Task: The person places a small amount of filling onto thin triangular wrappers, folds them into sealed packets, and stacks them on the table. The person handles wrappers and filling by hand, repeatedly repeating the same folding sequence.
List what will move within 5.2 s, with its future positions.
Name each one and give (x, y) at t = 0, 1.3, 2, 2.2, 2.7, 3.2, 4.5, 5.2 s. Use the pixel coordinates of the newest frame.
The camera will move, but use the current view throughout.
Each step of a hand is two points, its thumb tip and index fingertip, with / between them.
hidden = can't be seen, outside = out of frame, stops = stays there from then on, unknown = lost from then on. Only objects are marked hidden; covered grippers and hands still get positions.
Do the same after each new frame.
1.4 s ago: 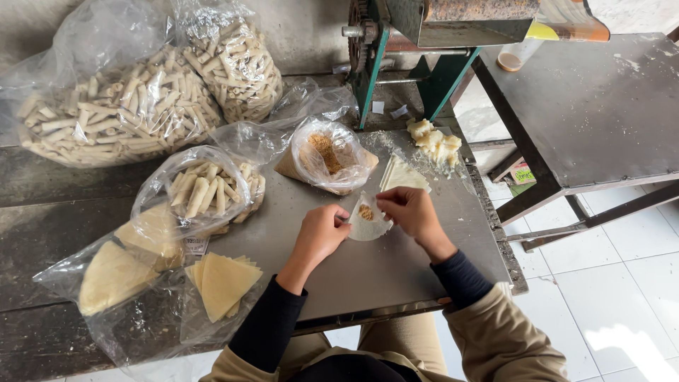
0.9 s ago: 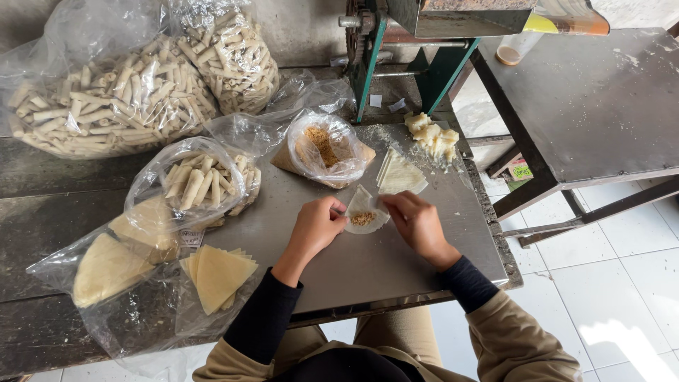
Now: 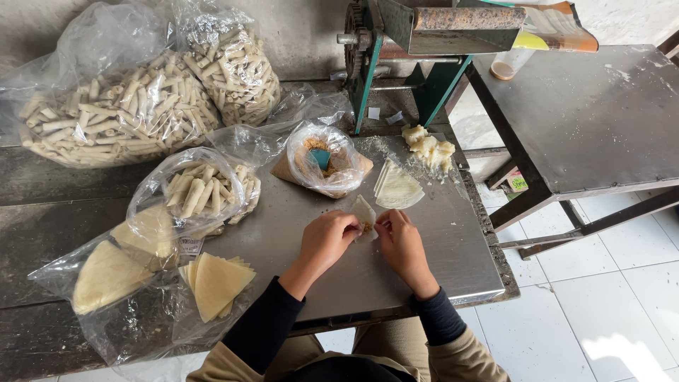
thin triangular wrapper: (364, 220) (357, 217) (357, 215) (356, 213) (357, 214) (355, 205) hidden hidden
thin triangular wrapper: hidden hidden hidden hidden hidden hidden (404, 177) (390, 178)
left hand: (360, 233)/(356, 228) (353, 216)/(345, 214) (355, 214)/(349, 211) (354, 214)/(348, 213) (355, 218)/(350, 217) (351, 194)/(340, 191) (377, 201)/(378, 189) (371, 199)/(371, 194)
right hand: (378, 226)/(381, 221) (360, 215)/(363, 210) (361, 216)/(365, 208) (365, 211)/(365, 207) (364, 217)/(365, 213) (359, 178)/(367, 174) (425, 166)/(426, 166) (399, 151)/(397, 150)

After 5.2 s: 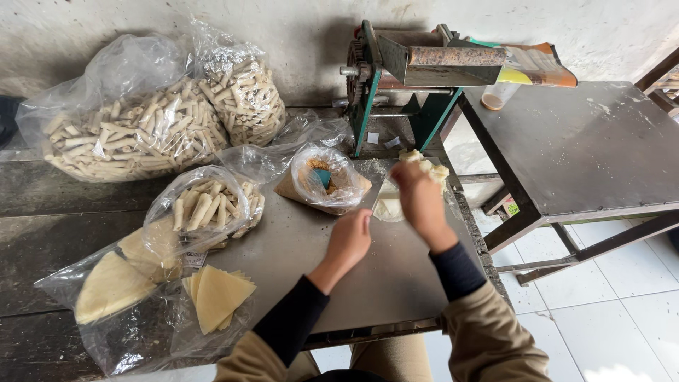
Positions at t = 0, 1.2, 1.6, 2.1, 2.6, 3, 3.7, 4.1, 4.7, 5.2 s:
thin triangular wrapper: (387, 199) (367, 246) (365, 244) (361, 247) (366, 243) (366, 242) (361, 237) (360, 246) (355, 240) (353, 234)
small flat plastic scoop: (323, 177) hidden (343, 175) (356, 236) (344, 177) (318, 179) stops
left hand: (369, 220)/(370, 216) (355, 249)/(348, 240) (349, 250)/(345, 239) (346, 250)/(343, 240) (351, 238)/(349, 234) (361, 251)/(355, 237) (359, 258)/(354, 253) (358, 245)/(351, 235) (355, 242)/(346, 240) (352, 232)/(345, 231)
right hand: (396, 173)/(394, 172) (327, 180)/(326, 174) (351, 174)/(350, 171) (366, 237)/(364, 231) (363, 177)/(365, 172) (383, 253)/(394, 243) (368, 266)/(363, 249) (358, 245)/(364, 238) (360, 241)/(363, 235) (358, 233)/(363, 228)

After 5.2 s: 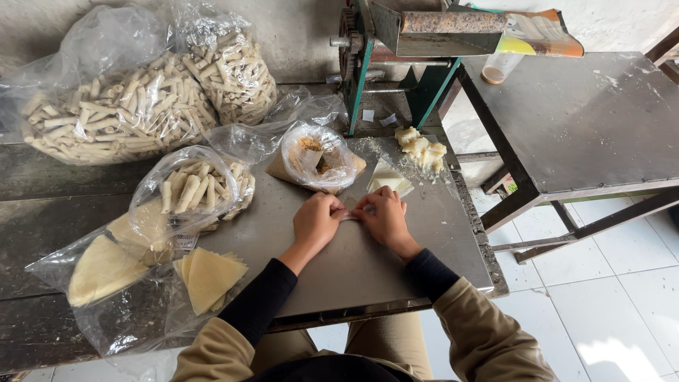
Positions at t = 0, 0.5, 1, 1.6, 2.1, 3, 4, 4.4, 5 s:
thin triangular wrapper: (349, 214) (350, 212) (353, 236) (354, 213) (312, 192) hidden hidden hidden hidden
thin triangular wrapper: hidden hidden (389, 185) (385, 181) (385, 184) (355, 233) (360, 225) stops
small flat plastic scoop: (311, 159) (311, 159) (311, 159) (311, 159) (311, 159) (311, 159) (314, 159) (319, 156) (327, 152)
left hand: (348, 213)/(341, 212) (348, 211)/(342, 210) (346, 232)/(340, 232) (348, 209)/(345, 208) (308, 198)/(308, 202) (343, 214)/(336, 210) (341, 247)/(353, 227) (350, 246)/(349, 213) (354, 251)/(345, 243)
right hand: (355, 213)/(359, 208) (359, 208)/(360, 203) (357, 233)/(363, 230) (396, 172)/(389, 167) (396, 185)/(394, 177) (362, 215)/(366, 210) (326, 152)/(330, 145) (321, 143)/(320, 133) (336, 149)/(338, 148)

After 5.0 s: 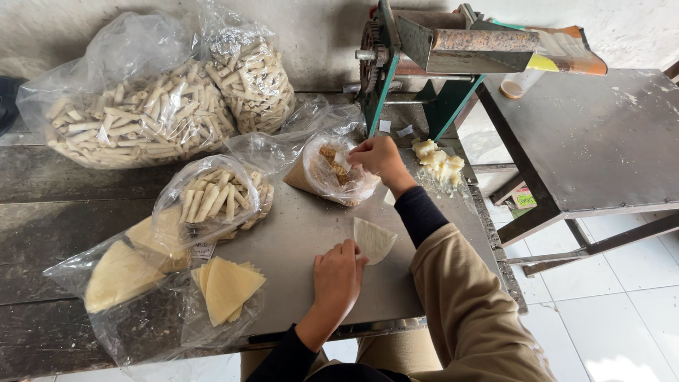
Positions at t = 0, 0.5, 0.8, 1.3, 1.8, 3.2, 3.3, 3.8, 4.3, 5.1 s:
thin triangular wrapper: (372, 240) (360, 246) (355, 248) (358, 246) (361, 245) (352, 238) (353, 235) (355, 238) stops
small flat plastic scoop: (343, 161) (367, 211) (351, 236) (372, 217) hidden hidden hidden hidden hidden hidden
left hand: (365, 262)/(356, 253) (342, 256)/(338, 247) (337, 255)/(332, 246) (340, 248)/(337, 244) (352, 256)/(347, 246) (351, 255)/(345, 251) (350, 252)/(346, 249) (352, 243)/(348, 242) stops
right hand: (350, 158)/(351, 157) (379, 210)/(378, 208) (360, 236)/(359, 231) (380, 215)/(385, 213) (372, 227)/(383, 217) (363, 256)/(361, 246) (362, 252)/(359, 247) (358, 247)/(363, 242) (361, 243)/(362, 236) (361, 237)/(366, 233)

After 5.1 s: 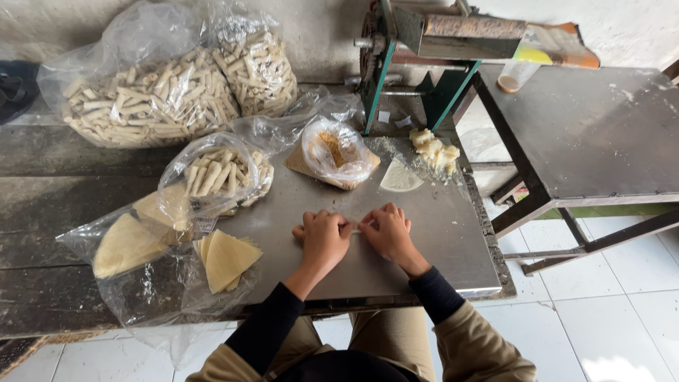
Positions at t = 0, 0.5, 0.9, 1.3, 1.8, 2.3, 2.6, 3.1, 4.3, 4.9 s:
thin triangular wrapper: (356, 228) (353, 216) (271, 165) hidden hidden hidden hidden hidden hidden hidden
thin triangular wrapper: (400, 178) (394, 175) (393, 172) (384, 188) (371, 209) (370, 211) (369, 209) (365, 211) (355, 219) (358, 218)
small flat plastic scoop: hidden hidden hidden hidden hidden (336, 156) (338, 152) hidden (349, 209) (370, 166)
left hand: (350, 227)/(345, 227) (354, 218)/(346, 211) (273, 176)/(265, 180) (231, 180)/(217, 172) (363, 228)/(346, 220) (367, 232)/(352, 218) (361, 226)/(355, 220) (353, 219)/(352, 214) (339, 232)/(336, 219) (342, 218)/(340, 214)
right hand: (360, 227)/(365, 224) (378, 185)/(387, 178) (397, 182)/(394, 181) (400, 168)/(395, 168) (341, 150)/(337, 143) (337, 149)/(338, 144) (345, 148)/(332, 140) (338, 150)/(335, 148) (359, 210)/(357, 205) (386, 167)/(385, 166)

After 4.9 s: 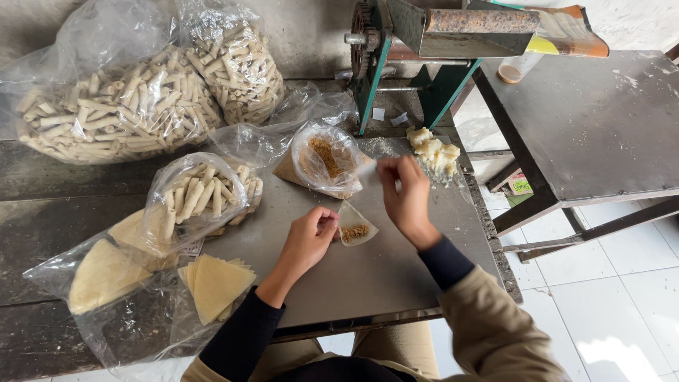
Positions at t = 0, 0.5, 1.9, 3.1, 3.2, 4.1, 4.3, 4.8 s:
thin triangular wrapper: (355, 226) (358, 228) (347, 223) (346, 212) (343, 212) (342, 216) (341, 214) (330, 204)
small flat plastic scoop: (366, 169) (323, 158) stops
left hand: (338, 222)/(335, 217) (349, 235)/(346, 229) (346, 228)/(339, 228) (343, 216)/(340, 215) (340, 214)/(337, 214) (333, 208)/(326, 204) (330, 197)/(325, 197) (324, 206)/(319, 204)
right hand: (383, 168)/(382, 167) (376, 227)/(379, 220) (358, 228)/(355, 222) (351, 217)/(351, 209) (352, 210)/(351, 207) (343, 206)/(349, 202) (345, 189)/(352, 191) (362, 187)/(365, 183)

